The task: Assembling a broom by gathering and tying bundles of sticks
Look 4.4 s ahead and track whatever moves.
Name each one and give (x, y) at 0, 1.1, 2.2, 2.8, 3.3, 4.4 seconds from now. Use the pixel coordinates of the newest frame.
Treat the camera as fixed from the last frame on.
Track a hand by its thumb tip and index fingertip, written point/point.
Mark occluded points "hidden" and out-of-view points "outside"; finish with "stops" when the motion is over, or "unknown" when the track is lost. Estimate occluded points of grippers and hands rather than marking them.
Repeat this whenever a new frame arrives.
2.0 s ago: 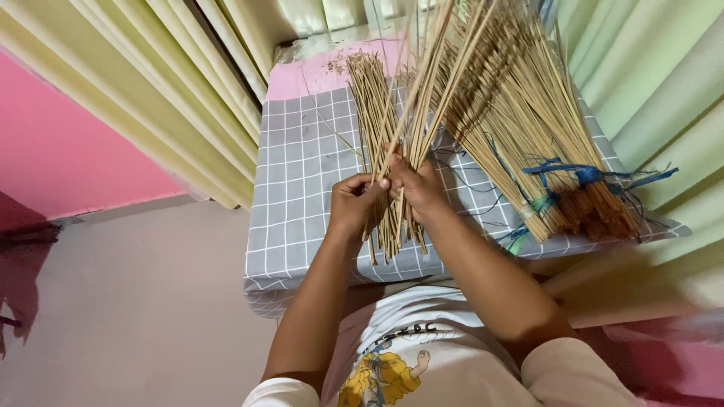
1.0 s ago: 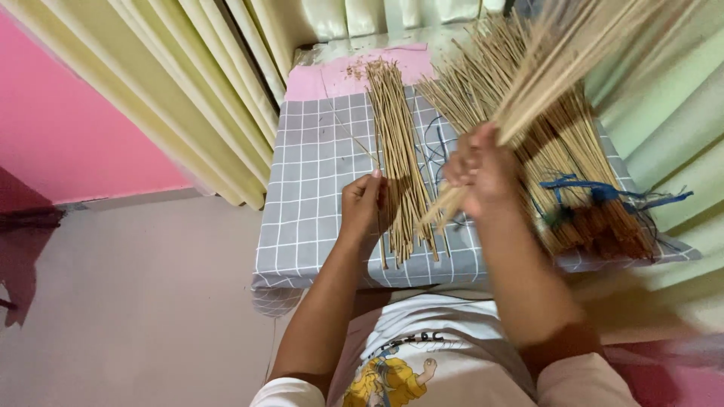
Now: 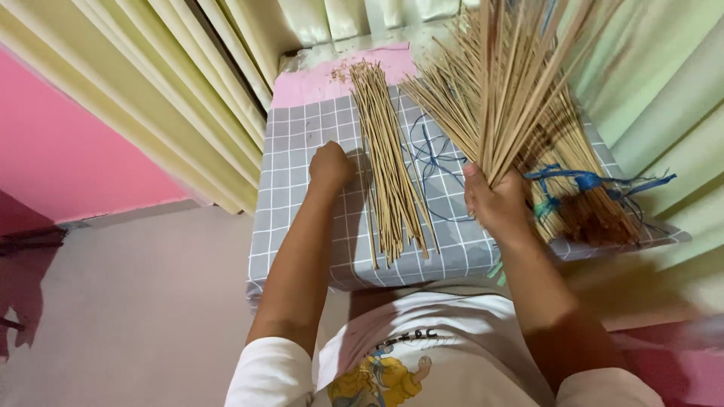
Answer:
long bundle of straw sticks: (503, 113) (495, 132) (189, 211) (194, 215) (193, 218) (216, 227)
left hand: (350, 166)/(336, 160) (417, 220)/(404, 221) (260, 210)/(284, 217) (287, 213)/(311, 237) (292, 219)/(314, 249) (348, 249)/(334, 247)
right hand: (471, 160)/(471, 205) (421, 167)/(418, 188) (358, 242)/(363, 237) (377, 253)/(359, 235) (363, 261)/(358, 245) (362, 266)/(369, 277)

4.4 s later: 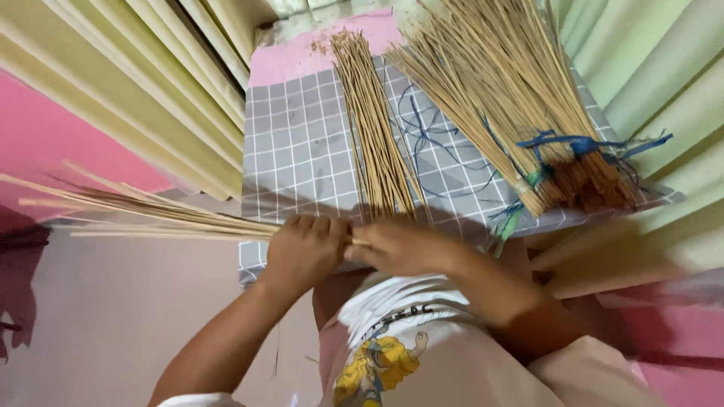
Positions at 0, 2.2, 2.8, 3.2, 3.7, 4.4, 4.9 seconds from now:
long bundle of straw sticks: (201, 223) (203, 262) (214, 259) (218, 258) (221, 257) (222, 251) (211, 212)
small stick bundle with green tie: (473, 129) (473, 129) (472, 113) (492, 87) (501, 94) (476, 109) (473, 142)
left hand: (341, 235)/(327, 234) (299, 237)/(294, 239) (315, 231)/(305, 233) (312, 231)/(302, 234) (318, 226)/(304, 239) (318, 239)/(318, 230) (366, 230)/(365, 229)
right hand: (356, 251)/(364, 262) (480, 31)/(482, 27) (505, 158)/(503, 141) (540, 125)/(531, 98) (533, 135)/(527, 118) (488, 171)/(499, 154) (382, 249)/(383, 231)

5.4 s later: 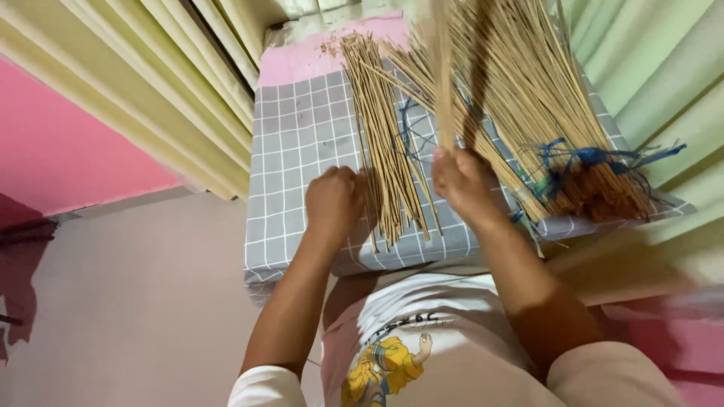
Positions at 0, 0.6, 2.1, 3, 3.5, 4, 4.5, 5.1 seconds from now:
long bundle of straw sticks: (445, 90) (455, 83) (447, 90) (438, 87) (312, 85) (515, 100) (669, 35) (508, 91)
left hand: (361, 184)/(350, 188) (384, 174)/(358, 172) (357, 142)/(360, 166) (321, 143)/(335, 153) (377, 153)/(371, 169) (433, 196)/(427, 179) (392, 200)/(368, 175) (407, 174)/(376, 147)
right hand: (445, 150)/(440, 168) (449, 151)/(447, 183) (448, 153)/(447, 176) (441, 159)/(440, 178) (379, 221)/(391, 240) (420, 174)/(432, 102) (656, 19)/(620, 71) (438, 160)/(453, 176)

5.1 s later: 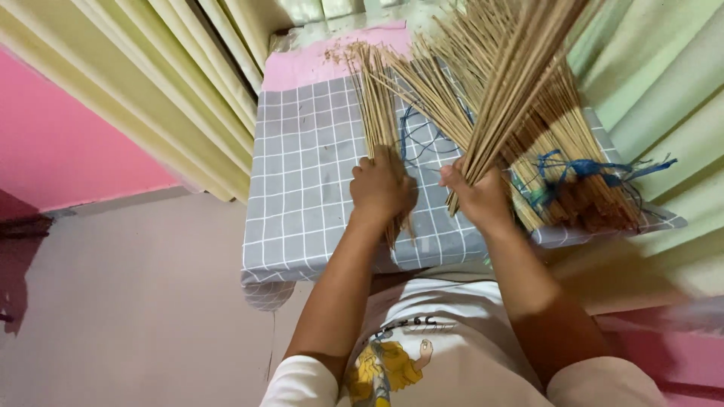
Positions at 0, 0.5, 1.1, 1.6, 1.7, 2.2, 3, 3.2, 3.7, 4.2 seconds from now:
long bundle of straw sticks: (509, 102) (501, 99) (220, 118) (208, 146) (210, 147) (208, 176) (205, 221) (208, 223) (228, 192) (239, 270)
loose pile of straw sticks: (380, 138) (362, 135) (367, 139) stops
left hand: (408, 180)/(379, 153) (369, 172)/(363, 168) (325, 142)/(328, 158) (301, 168)/(324, 197) (303, 171)/(323, 199) (311, 187)/(333, 216) (299, 212)/(309, 248) (312, 228)/(317, 261) (354, 245)/(380, 224) (326, 253)/(325, 244)
right hand: (439, 166)/(453, 183) (437, 175)/(445, 197) (379, 221)/(380, 202) (368, 241)/(383, 230) (369, 229)/(382, 233) (404, 202)/(386, 178) (368, 268)/(383, 271) (355, 279)/(392, 285) (374, 251)/(388, 257) (387, 183)/(394, 187)

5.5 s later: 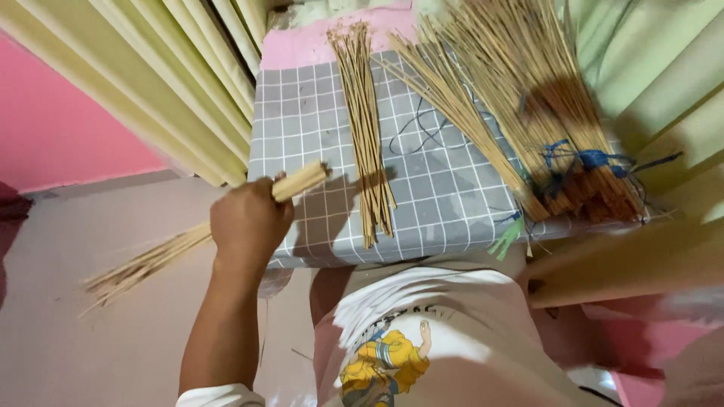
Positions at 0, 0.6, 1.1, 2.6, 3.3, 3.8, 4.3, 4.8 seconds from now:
long bundle of straw sticks: (204, 234) (264, 189) (211, 154) (302, 208) (301, 210) (284, 194) (288, 192) (290, 182)
blue string: hidden (337, 205) (260, 167) (398, 244) (393, 239) (373, 203) (396, 203) (372, 191)
left hand: (280, 188)/(269, 197) (385, 213)/(333, 159) (272, 79)/(293, 129) (416, 201)/(398, 211) (409, 199)/(393, 211) (385, 161)/(370, 180) (403, 161)/(388, 186) (384, 138)/(376, 174)

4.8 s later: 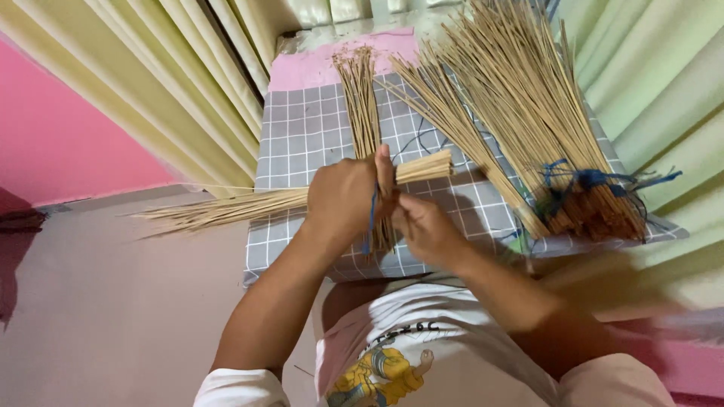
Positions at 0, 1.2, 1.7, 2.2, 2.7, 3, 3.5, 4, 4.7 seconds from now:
long bundle of straw sticks: (294, 198) (271, 201) (270, 204) (297, 223) (301, 227) (239, 198) (273, 238) (284, 245) (299, 246)
blue string: (373, 206) (366, 222) (361, 224) (374, 248) (395, 268) (323, 207) (401, 272) (400, 253) (401, 258)
left hand: (384, 155)/(377, 190) (378, 174)/(365, 195) (376, 178)/(363, 197) (385, 210)/(369, 231) (413, 239)/(392, 249) (339, 163)/(331, 196) (394, 251)/(376, 250) (393, 233)/(377, 246) (395, 235)/(379, 254)
right hand: (398, 209)/(392, 218) (394, 262)/(404, 265) (395, 261)/(385, 265) (422, 190)/(419, 195) (465, 190)/(457, 199) (391, 291)/(405, 294) (447, 177)/(441, 192) (427, 194)/(423, 206) (428, 175)/(427, 182)

